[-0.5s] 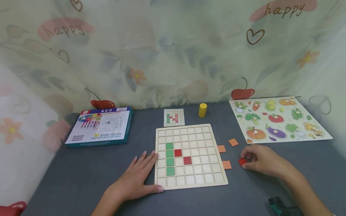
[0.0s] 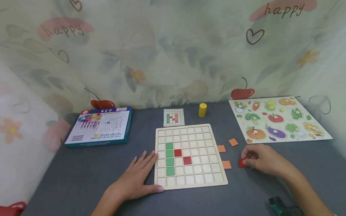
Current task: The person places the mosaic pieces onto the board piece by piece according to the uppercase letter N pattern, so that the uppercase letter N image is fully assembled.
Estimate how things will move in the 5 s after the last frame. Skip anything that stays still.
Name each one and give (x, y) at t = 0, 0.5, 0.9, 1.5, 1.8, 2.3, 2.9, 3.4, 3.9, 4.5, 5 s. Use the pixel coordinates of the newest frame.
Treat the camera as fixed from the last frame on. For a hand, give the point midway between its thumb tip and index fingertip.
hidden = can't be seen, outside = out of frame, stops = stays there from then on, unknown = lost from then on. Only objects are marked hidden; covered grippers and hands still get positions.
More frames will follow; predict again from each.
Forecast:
red square tile: (242, 163) (238, 161) (227, 160) (206, 163) (199, 165) (198, 170) stops
orange square tile: (227, 164) (227, 164) (227, 164) (227, 164) (227, 164) (227, 164) (227, 164) (226, 164) (228, 166) (229, 160) (218, 156)
right hand: (239, 160) (235, 158) (225, 156) (207, 159) (200, 161) (197, 165) (217, 157) (225, 162) (227, 162) (227, 157) (216, 152)

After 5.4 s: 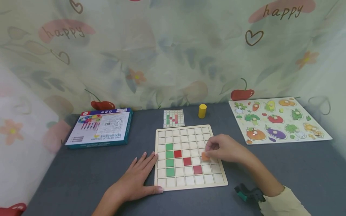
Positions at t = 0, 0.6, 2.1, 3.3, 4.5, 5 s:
orange square tile: (205, 157) (196, 161) stops
orange square tile: hidden hidden (221, 150) (219, 149) (195, 153) (195, 152)
right hand: (206, 152) (196, 156) (219, 149) (218, 145) (195, 148) (200, 144)

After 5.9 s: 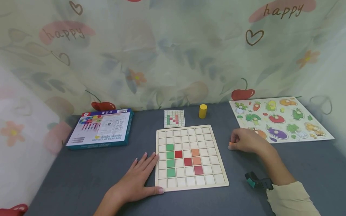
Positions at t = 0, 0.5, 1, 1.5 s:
right hand: (228, 145) (224, 146) (224, 150) (222, 148)

